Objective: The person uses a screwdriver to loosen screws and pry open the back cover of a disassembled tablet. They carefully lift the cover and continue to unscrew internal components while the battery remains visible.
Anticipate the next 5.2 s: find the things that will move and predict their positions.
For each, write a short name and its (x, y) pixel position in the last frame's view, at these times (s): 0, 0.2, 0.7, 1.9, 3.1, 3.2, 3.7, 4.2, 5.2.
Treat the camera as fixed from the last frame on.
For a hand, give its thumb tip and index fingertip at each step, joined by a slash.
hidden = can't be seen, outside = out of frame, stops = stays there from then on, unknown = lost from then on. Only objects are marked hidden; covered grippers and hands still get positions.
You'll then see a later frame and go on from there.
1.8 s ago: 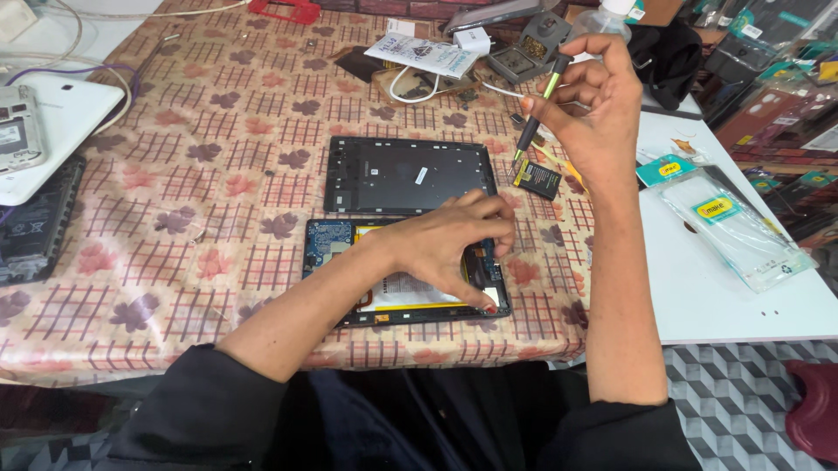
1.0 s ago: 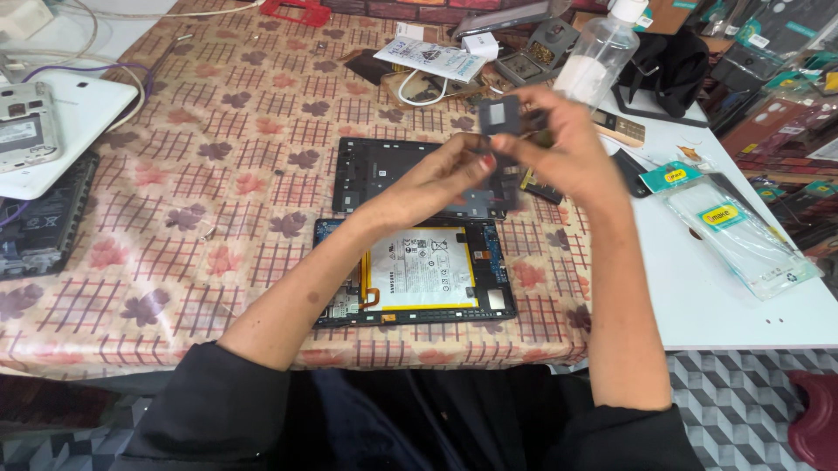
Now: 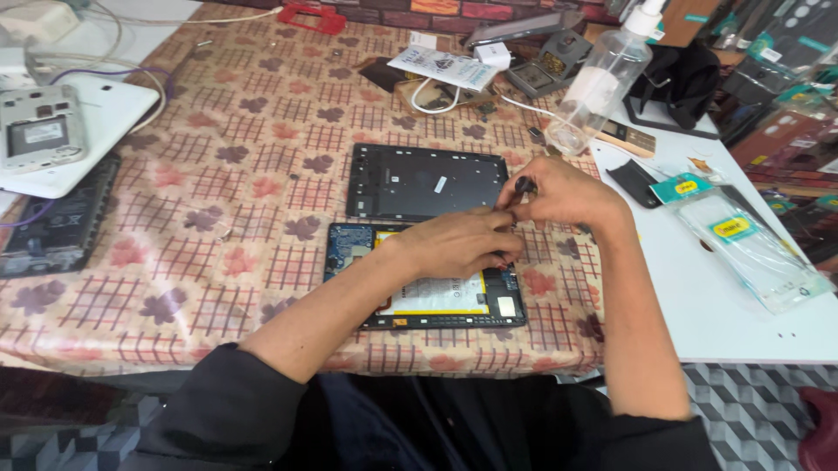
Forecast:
green and black screwdriver: (522, 191) (524, 207) (528, 210) (527, 210) (528, 209) (527, 210) (520, 216) (519, 216) (519, 223)
small blue circuit board: (511, 275) (511, 275) (511, 275) (507, 266) (505, 258) (505, 258) (505, 261) (506, 264) (511, 274)
left hand: (502, 271)/(510, 259) (500, 266)/(509, 261) (500, 265)/(504, 258) (493, 248)/(495, 245) (473, 263)/(465, 248) (473, 263)/(465, 248) (473, 262)/(464, 248) (473, 262)/(465, 248) (499, 293)/(514, 278)
right hand: (520, 219)/(504, 208) (526, 223)/(503, 210) (522, 229)/(505, 220) (514, 235)/(506, 231) (511, 231)/(502, 223) (507, 240)/(498, 229) (504, 242)/(501, 235) (500, 240)/(496, 234) (528, 244)/(491, 216)

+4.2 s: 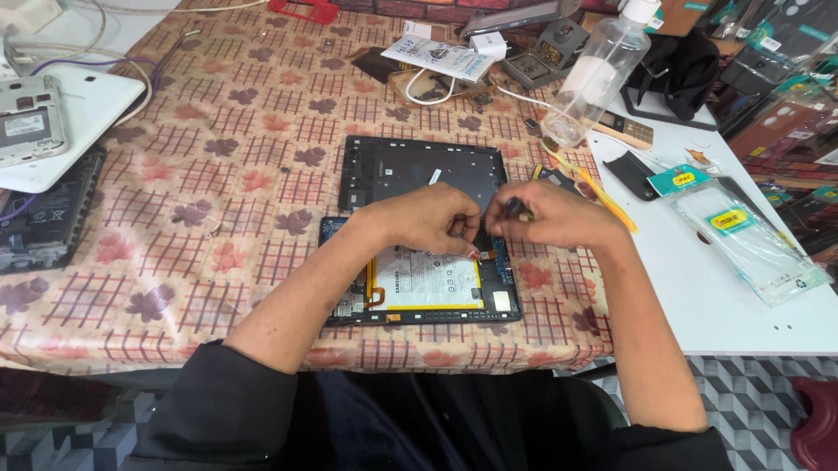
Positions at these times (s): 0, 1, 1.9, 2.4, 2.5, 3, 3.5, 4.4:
green and black screwdriver: (515, 209) (515, 217) (513, 211) (526, 206) (528, 205) (566, 180) (537, 198) (535, 344)
small blue circuit board: (501, 258) (508, 268) (510, 237) (512, 218) (505, 205) (544, 183) (544, 187) (544, 198)
left hand: (468, 256)/(460, 242) (494, 288)/(510, 272) (497, 275)/(491, 272) (503, 219)/(505, 205) (494, 199)/(496, 187) (476, 220)/(469, 196) (460, 256)/(446, 216) (434, 237)/(433, 224)
right hand: (495, 233)/(492, 228) (524, 237)/(487, 209) (499, 231)/(493, 223) (512, 229)/(500, 214) (508, 229)/(501, 204) (554, 191)/(561, 182) (506, 226)/(501, 215) (495, 358)/(512, 310)

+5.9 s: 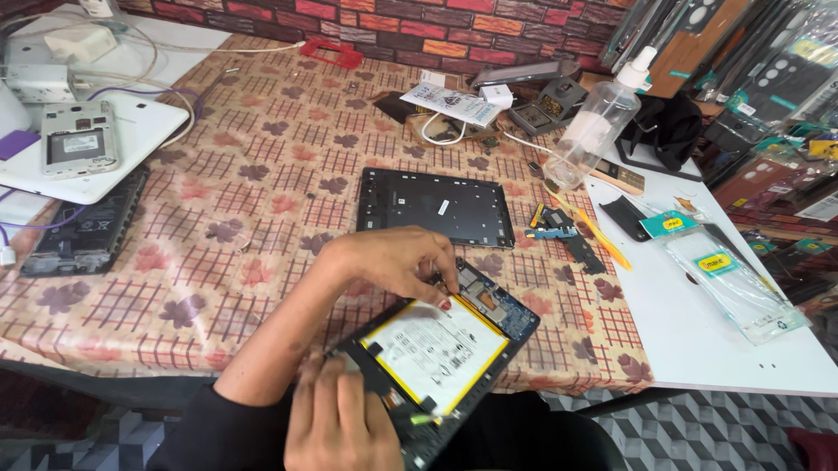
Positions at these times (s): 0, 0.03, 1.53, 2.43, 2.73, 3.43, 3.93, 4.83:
green and black screwdriver: (407, 419) (405, 414) (541, 208) (486, 202) stops
opened tablet with exposed battery: (431, 351) (428, 351) (405, 311) (402, 301) stops
left hand: (440, 308)/(449, 291) (441, 309)/(448, 290) (372, 367)/(467, 304) (442, 253)/(454, 235) (438, 234)/(448, 229) (432, 239)/(437, 235) (421, 246)/(425, 240) (443, 236)/(443, 231)
right hand: (361, 394)/(368, 370) (349, 391)/(356, 368) (543, 204)/(563, 172) (483, 195)/(503, 162) (478, 210)/(508, 165) (474, 211)/(511, 170) (471, 212)/(509, 170) (484, 217)/(501, 173)

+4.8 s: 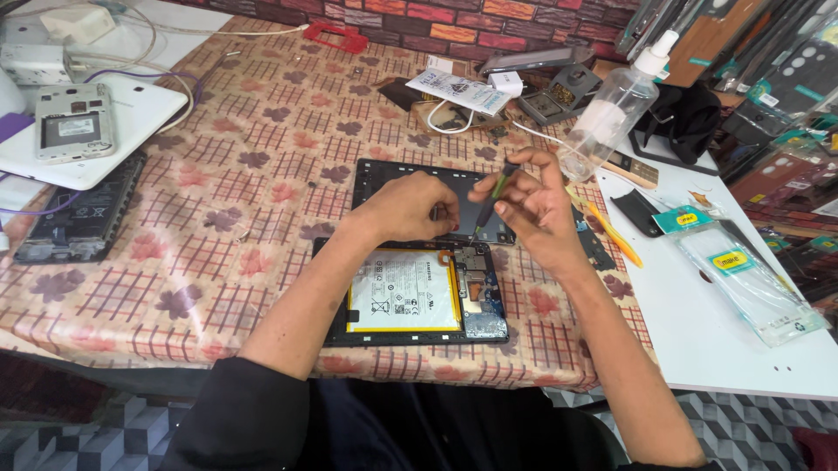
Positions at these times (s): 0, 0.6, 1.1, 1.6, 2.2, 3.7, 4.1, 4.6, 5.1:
right hand: (491, 209)/(510, 163) (496, 205)/(525, 160) (495, 204)/(525, 164) (498, 203)/(528, 162) (496, 204)/(530, 165) (500, 207)/(527, 168) (495, 208)/(530, 165) (490, 199)/(533, 139) (495, 204)/(530, 155)

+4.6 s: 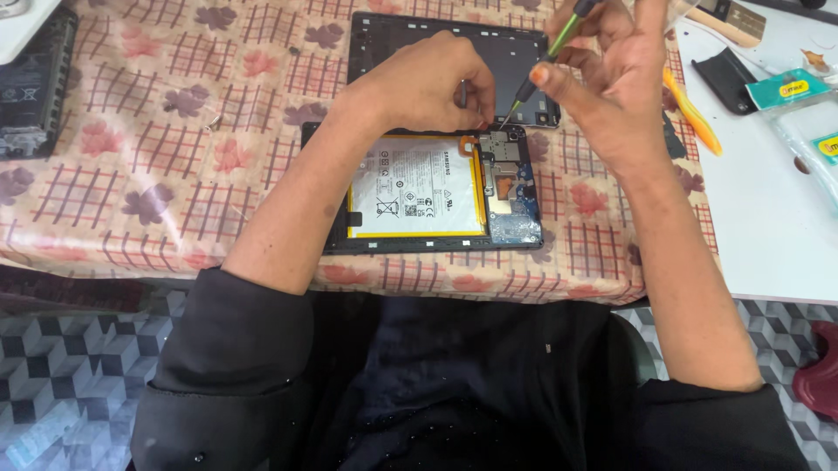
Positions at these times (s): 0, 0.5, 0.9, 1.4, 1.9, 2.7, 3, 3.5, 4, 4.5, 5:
left hand: (476, 121)/(480, 117) (479, 125)/(483, 124) (480, 125)/(484, 123) (483, 121)/(489, 121) (485, 121)/(493, 121) (481, 82)/(487, 79) (473, 66)/(491, 49) (477, 91)/(486, 82) (477, 97)/(488, 92) (485, 108)/(494, 99) (483, 115)/(495, 102)
right hand: (536, 64)/outside (543, 72)/outside (544, 63)/(576, 26) (539, 75)/(597, 2) (556, 64)/outside (562, 68)/outside (541, 76)/outside (529, 80)/(597, 19) (528, 83)/(597, 16) (530, 85)/(593, 14) (537, 85)/(595, 17)

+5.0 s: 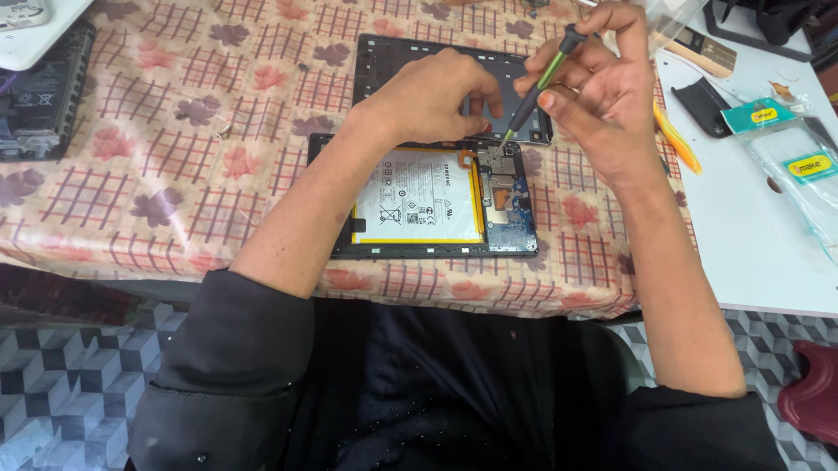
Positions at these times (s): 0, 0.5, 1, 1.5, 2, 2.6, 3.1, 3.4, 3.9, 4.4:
green and black screwdriver: (542, 82) (539, 86) (540, 85) (542, 84) (540, 84) (558, 70) (593, 49) (593, 51) (588, 59) (547, 83)
left hand: (479, 127)/(490, 116) (483, 141)/(497, 136) (480, 142)/(493, 137) (479, 142)/(488, 140) (479, 144)/(489, 143) (486, 159)/(485, 150) (489, 157)/(486, 151) (489, 156)/(486, 151) (490, 147)/(487, 145) (475, 148)/(479, 146)
right hand: (531, 99)/(584, 38) (534, 102)/(587, 35) (525, 104)/(582, 37) (524, 100)/(583, 29) (525, 104)/(585, 37) (548, 80)/(617, 15) (590, 53)/outside (590, 56)/(671, 3) (581, 59)/outside (530, 86)/(592, 28)

